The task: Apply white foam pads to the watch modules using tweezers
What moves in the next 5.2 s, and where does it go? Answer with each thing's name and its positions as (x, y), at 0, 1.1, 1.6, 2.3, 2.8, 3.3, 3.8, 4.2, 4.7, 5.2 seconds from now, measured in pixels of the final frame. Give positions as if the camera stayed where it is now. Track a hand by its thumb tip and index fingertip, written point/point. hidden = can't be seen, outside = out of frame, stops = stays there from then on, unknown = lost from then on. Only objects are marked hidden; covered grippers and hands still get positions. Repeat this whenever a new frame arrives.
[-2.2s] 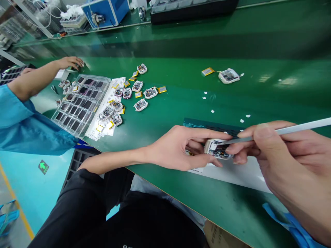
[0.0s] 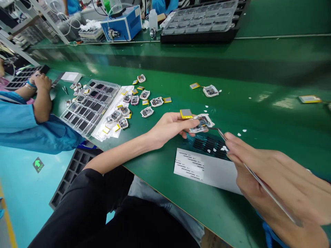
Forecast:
metal tweezers: hidden (233, 184) (240, 175) (244, 183) (244, 180) (252, 164) (241, 165) (235, 180) (246, 170) (251, 182)
white watch module with battery: (202, 123) (198, 127) (199, 124) (169, 84) (163, 84) stops
white watch module with battery: (210, 91) (210, 91) (210, 91) (210, 91) (195, 90) (262, 161) (225, 154) (214, 151) (208, 152) (204, 151)
left hand: (204, 121)/(199, 126) (218, 131)/(191, 132) (216, 130)/(204, 120) (166, 86)/(171, 79) (192, 91)/(192, 87) (239, 139)/(219, 127) (242, 155)/(210, 138) (226, 147)/(225, 143) (229, 153)/(217, 149) (234, 156)/(216, 150)

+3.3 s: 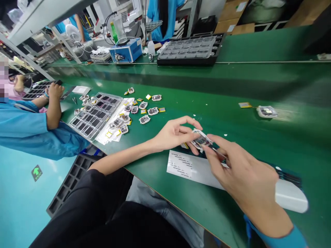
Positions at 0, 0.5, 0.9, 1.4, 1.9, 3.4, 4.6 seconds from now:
metal tweezers: (220, 156) (215, 158) (211, 170) (219, 163) (219, 170) (226, 161) (218, 152)
white watch module with battery: (201, 140) (195, 145) (192, 146) (191, 148) (188, 148) (192, 152) (181, 157)
left hand: (207, 136)/(199, 130) (209, 148)/(193, 138) (201, 143)/(204, 143) (206, 150)/(199, 148) (206, 150)/(198, 149) (198, 152)/(192, 148) (179, 161)/(182, 166)
right hand: (209, 145)/(208, 140) (205, 145)/(206, 141) (203, 148)/(200, 138) (205, 144)/(204, 143) (204, 148)/(196, 134) (199, 146)/(197, 150) (200, 149)/(203, 167)

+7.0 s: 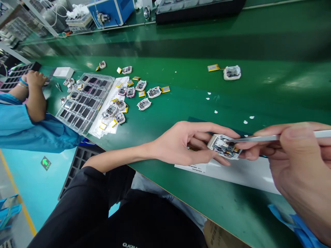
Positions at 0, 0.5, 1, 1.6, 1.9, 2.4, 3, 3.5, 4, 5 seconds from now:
metal tweezers: hidden (278, 138) (273, 135) (246, 134) (244, 138) (283, 137) (266, 169) (241, 171) (241, 171) (258, 167)
white watch module with battery: (224, 147) (224, 147) (207, 118) (193, 140) (195, 142) (206, 112) (195, 109) (194, 114) (195, 119) (199, 112)
left hand: (218, 162)/(244, 141) (220, 160)/(241, 143) (207, 117)/(209, 116) (197, 139)/(198, 143) (200, 140)/(199, 141) (204, 105)/(208, 109) (205, 110)/(192, 112) (203, 116)/(184, 116) (210, 120)/(186, 120) (207, 121)/(204, 105)

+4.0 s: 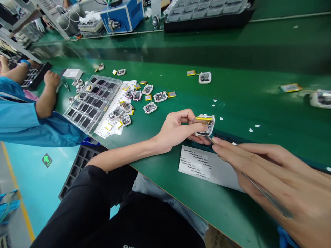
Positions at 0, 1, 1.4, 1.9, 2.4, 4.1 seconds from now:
metal tweezers: (248, 178) (266, 175) (278, 185) (270, 183) (264, 148) hidden
white watch module with battery: (205, 125) (215, 119) (192, 78) (148, 72) stops
white watch module with battery: (205, 78) (205, 78) (205, 78) (196, 73) (255, 143) (221, 149)
left hand: (217, 127)/(193, 125) (215, 127)/(211, 112) (180, 87)/(185, 76) (190, 75)/(191, 73) (240, 128)/(237, 120) (232, 151)/(234, 148)
right hand: (232, 165)/(222, 147) (238, 150)/(242, 140) (249, 155)/(267, 145) (245, 154)/(255, 145) (259, 147)/(244, 127) (241, 149)/(237, 131)

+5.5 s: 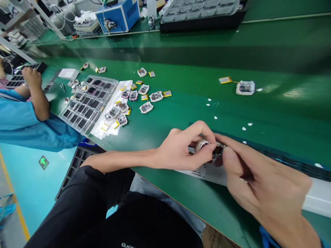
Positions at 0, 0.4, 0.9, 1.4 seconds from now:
metal tweezers: hidden (249, 160) (278, 163) (245, 150)
white watch module with battery: (210, 149) (213, 153) (203, 163) (197, 164)
left hand: (216, 148)/(209, 145) (222, 154)/(212, 150) (209, 166)/(204, 169) (197, 165)/(193, 165)
right hand: (226, 152)/(218, 130) (222, 146)/(215, 148) (290, 136)/(239, 153) (223, 151)/(236, 175)

